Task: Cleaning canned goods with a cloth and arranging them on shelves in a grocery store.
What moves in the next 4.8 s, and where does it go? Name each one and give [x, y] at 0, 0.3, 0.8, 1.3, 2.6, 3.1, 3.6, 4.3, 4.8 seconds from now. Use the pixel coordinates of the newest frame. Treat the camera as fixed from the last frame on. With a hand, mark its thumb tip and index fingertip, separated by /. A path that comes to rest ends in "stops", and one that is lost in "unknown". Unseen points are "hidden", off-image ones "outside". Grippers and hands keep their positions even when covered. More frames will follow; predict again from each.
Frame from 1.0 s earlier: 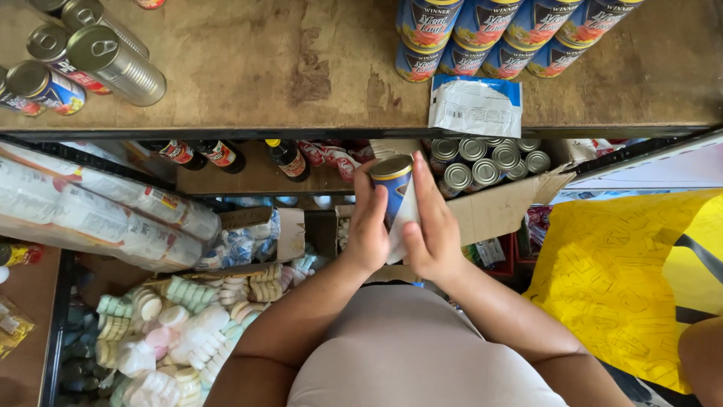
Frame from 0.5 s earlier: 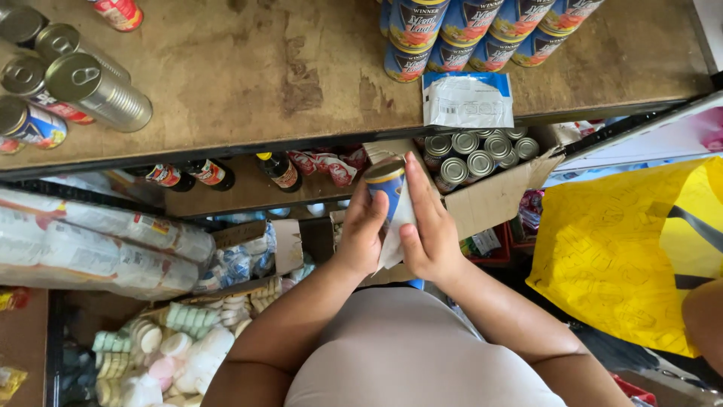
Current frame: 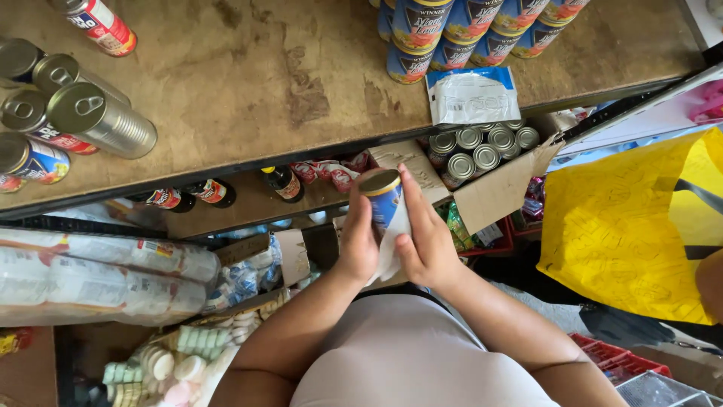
small blue-labelled can: [383, 201] [361, 198] [374, 191] [404, 180] [436, 193] [434, 188] [435, 181] [437, 181] [445, 180]
white cleaning wipe: [393, 240] [381, 238] [399, 224] [431, 220] [451, 198] [448, 197] [445, 193] [449, 201] [452, 194]
left hand: [361, 199]/[376, 169] [337, 197]/[350, 169] [351, 193]/[359, 167] [380, 182]/[391, 162] [429, 184]/[433, 162] [416, 181]/[428, 155] [417, 183]/[423, 155] [411, 182]/[420, 156] [428, 185]/[421, 166]
right hand: [400, 243]/[404, 175] [370, 269]/[368, 206] [384, 271]/[372, 205] [444, 259]/[426, 199] [453, 213]/[446, 171] [456, 238]/[438, 184] [453, 225]/[436, 186] [454, 214]/[443, 190] [458, 208]/[451, 186]

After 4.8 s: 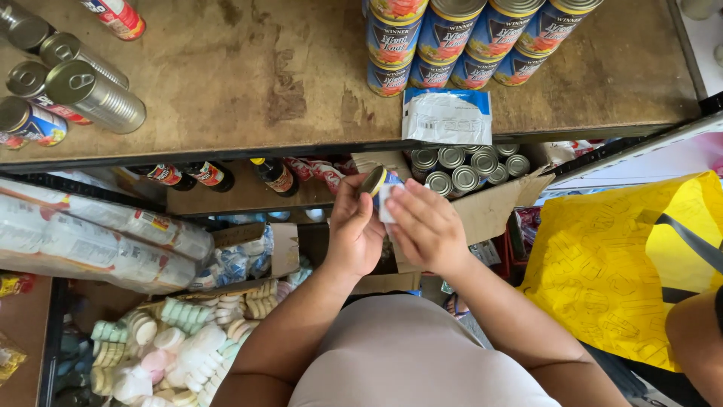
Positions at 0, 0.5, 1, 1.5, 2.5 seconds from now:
small blue-labelled can: [387, 192] [387, 193] [396, 204] [403, 212] [405, 209]
white cleaning wipe: [389, 206] [404, 203] [413, 202] [415, 222] [401, 236]
left hand: [367, 194]/[369, 176] [366, 197]/[371, 175] [378, 205]/[386, 185] [403, 239]/[395, 196] [398, 224]/[402, 190]
right hand: [395, 220]/[388, 198] [389, 238]/[377, 205] [397, 222]/[386, 193] [429, 189]/[418, 191] [421, 232]/[424, 223]

